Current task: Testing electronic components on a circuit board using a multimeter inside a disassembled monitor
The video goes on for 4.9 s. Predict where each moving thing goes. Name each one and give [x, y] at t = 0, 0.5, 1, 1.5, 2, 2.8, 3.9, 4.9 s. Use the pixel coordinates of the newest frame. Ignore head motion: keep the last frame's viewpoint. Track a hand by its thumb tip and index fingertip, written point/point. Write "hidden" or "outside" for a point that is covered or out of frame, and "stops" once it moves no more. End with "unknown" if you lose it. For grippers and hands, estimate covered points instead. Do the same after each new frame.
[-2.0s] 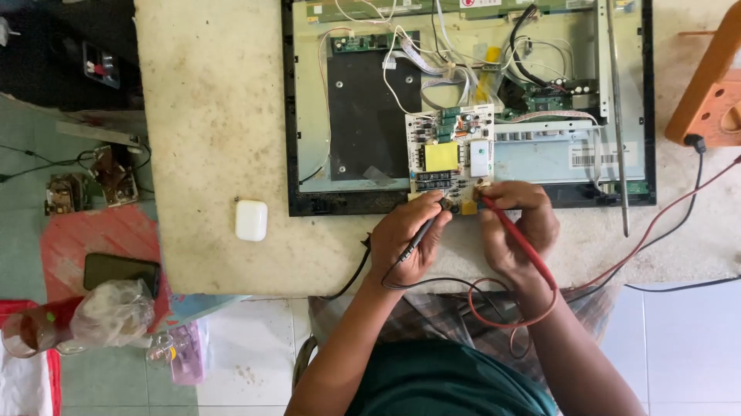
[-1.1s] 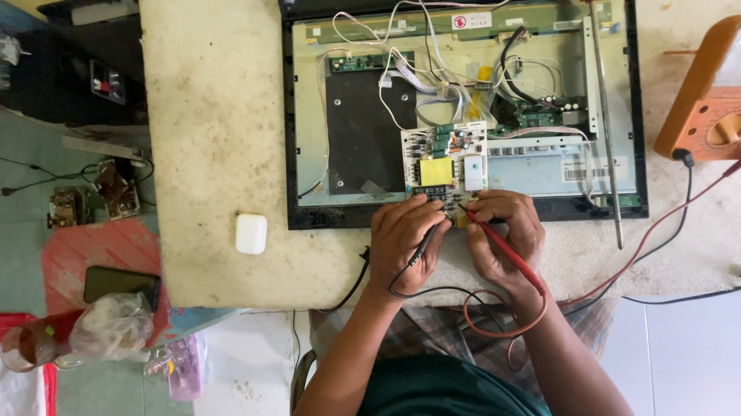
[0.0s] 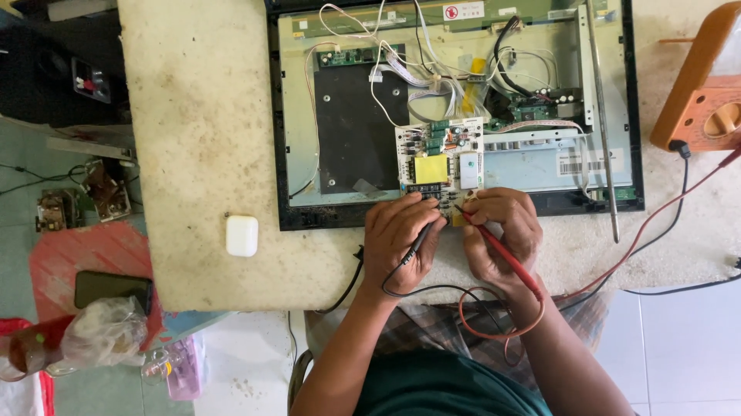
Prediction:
red multimeter probe: [502, 251] [514, 242] [528, 248] [512, 239] [510, 243] [508, 243] [516, 243] [524, 246]
right hand: [466, 223]/[474, 223] [477, 217]/[492, 213] [503, 210]/[494, 211] [487, 209]/[496, 207] [477, 215]/[483, 215] [475, 214]/[482, 213] [489, 216]/[488, 214] [501, 218]/[496, 218]

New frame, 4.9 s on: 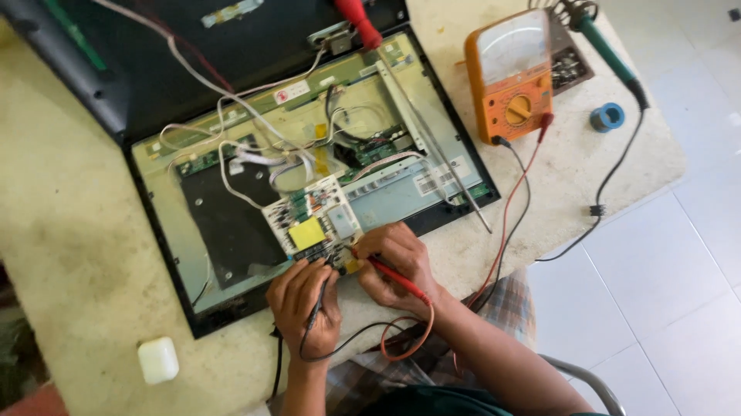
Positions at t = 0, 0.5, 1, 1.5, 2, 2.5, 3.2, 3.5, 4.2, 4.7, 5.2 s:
red multimeter probe: [394, 276] [390, 273] [390, 273] [389, 273] [389, 274] [392, 275] [385, 279] [387, 279] [380, 285] [386, 283] [380, 281]
left hand: [335, 275]/[328, 268] [334, 272]/[327, 266] [334, 272]/[328, 266] [335, 271]/[329, 266] [334, 271]/[329, 266] [329, 277]/[325, 270] [331, 276]/[327, 269] [334, 278]/[330, 269] [329, 277]/[323, 269] [317, 281]/[315, 276] [321, 279]/[318, 275]
right hand: [365, 259]/[361, 260] [357, 260]/[359, 257] [357, 260]/[358, 256] [357, 259]/[358, 257] [357, 261]/[359, 257] [357, 261]/[359, 258] [356, 263]/[352, 263] [359, 264]/[355, 263] [355, 274]/[352, 266] [351, 272]/[348, 266] [342, 270]/[342, 265]

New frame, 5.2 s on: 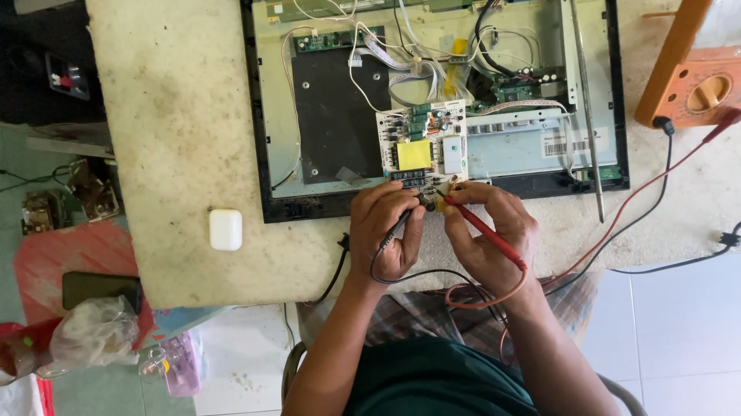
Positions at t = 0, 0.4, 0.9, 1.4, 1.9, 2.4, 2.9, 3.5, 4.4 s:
red multimeter probe: [484, 230] [482, 229] [482, 230] [486, 229] [482, 231] [482, 231] [483, 230] [484, 230] [481, 248]
right hand: [445, 206]/[448, 201] [445, 204]/[449, 203] [448, 207]/[450, 205] [450, 209]/[453, 200] [447, 212]/[448, 203] [451, 214]/[451, 205] [451, 216]/[451, 205] [450, 212]/[450, 205] [456, 215]/[463, 218]

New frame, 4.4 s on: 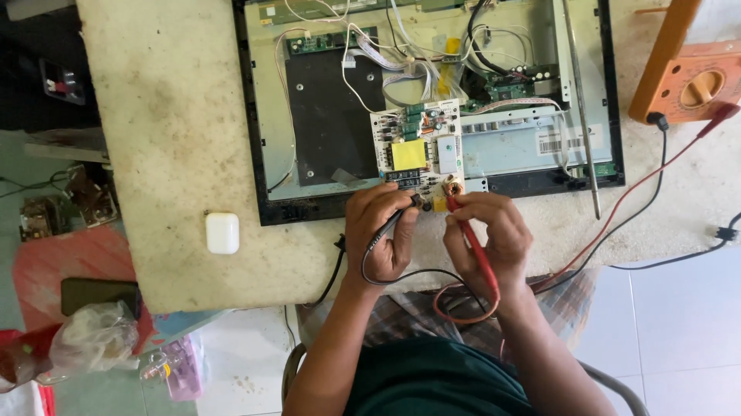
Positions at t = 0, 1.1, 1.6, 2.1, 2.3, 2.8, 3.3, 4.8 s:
red multimeter probe: [476, 247] [462, 255] [468, 262] [469, 260] [468, 261] [467, 262] [467, 261] [461, 254]
black multimeter probe: [393, 221] [404, 207] [408, 205] stops
left hand: [412, 210]/[410, 202] [427, 199]/[425, 194] [430, 197]/[428, 197] [428, 197]/[428, 197] [427, 196]/[428, 198] [428, 197]/[426, 197] [427, 196]/[427, 196] [433, 193]/[429, 188]
right hand: [451, 215]/[458, 217] [433, 223]/[435, 221] [437, 229]/[438, 223] [441, 226]/[441, 222] [441, 227]/[440, 223] [440, 227]/[439, 223] [438, 224]/[436, 222] [433, 219]/[433, 217]

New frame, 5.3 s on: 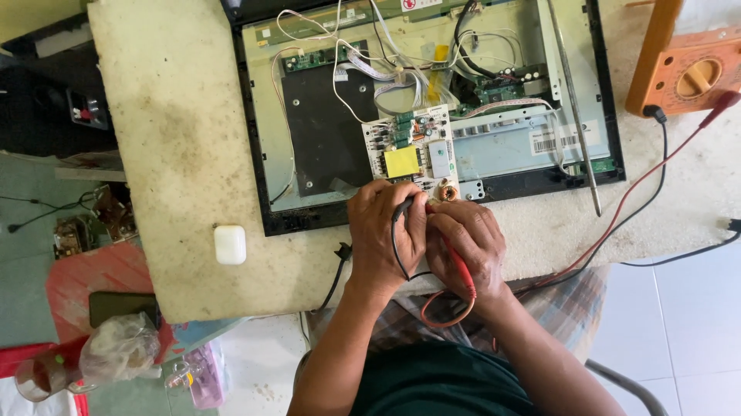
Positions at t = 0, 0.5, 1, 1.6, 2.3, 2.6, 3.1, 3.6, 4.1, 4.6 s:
red multimeter probe: [456, 259] [457, 259] [457, 259] [523, 224] [523, 224] [520, 223] [454, 247] [450, 242] [452, 244] [458, 243]
black multimeter probe: [403, 207] [403, 207] [401, 208] [362, 235] [360, 238] [369, 241] [373, 244] [378, 244] [380, 244] [383, 239]
left hand: [424, 198]/[421, 195] [424, 199]/[421, 195] [421, 200]/[420, 196] [379, 225]/[375, 214] [374, 225]/[373, 218] [384, 227]/[380, 220] [388, 226]/[383, 219] [395, 224]/[391, 216] stops
right hand: [430, 225]/[428, 222] [429, 222]/[427, 221] [429, 224]/[428, 221] [487, 200]/[507, 199] [487, 199]/[506, 198] [487, 200]/[501, 201] [424, 220]/[433, 229] [421, 219]/[429, 225] [424, 218]/[429, 224] [432, 223]/[434, 221]

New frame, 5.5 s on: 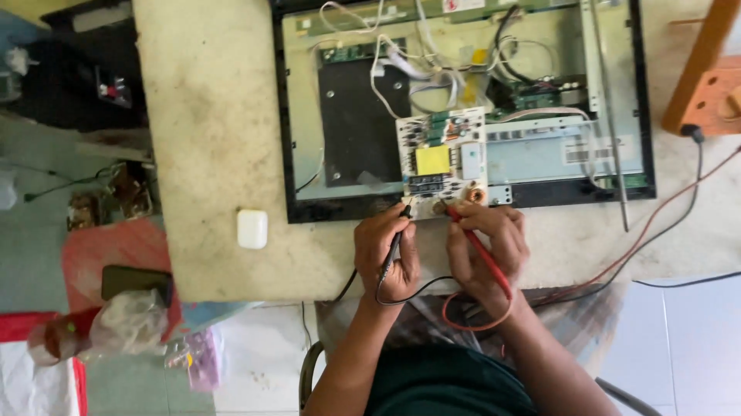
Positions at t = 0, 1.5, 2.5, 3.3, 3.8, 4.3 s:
red multimeter probe: [479, 248] [470, 248] [465, 241] [467, 243] [521, 229] [511, 217]
black multimeter probe: [395, 242] [404, 238] [400, 241] [398, 244] [396, 241] [431, 241]
left hand: [409, 226]/[407, 221] [422, 222]/[417, 214] [416, 226]/[413, 222] [417, 226]/[415, 221] [414, 224]/[409, 220] [452, 218]/[450, 210]
right hand: [453, 221]/[460, 229] [444, 227]/[442, 227] [436, 220]/[444, 224] [436, 219]/[442, 225] [480, 203]/[491, 208] [473, 200]/[483, 200]

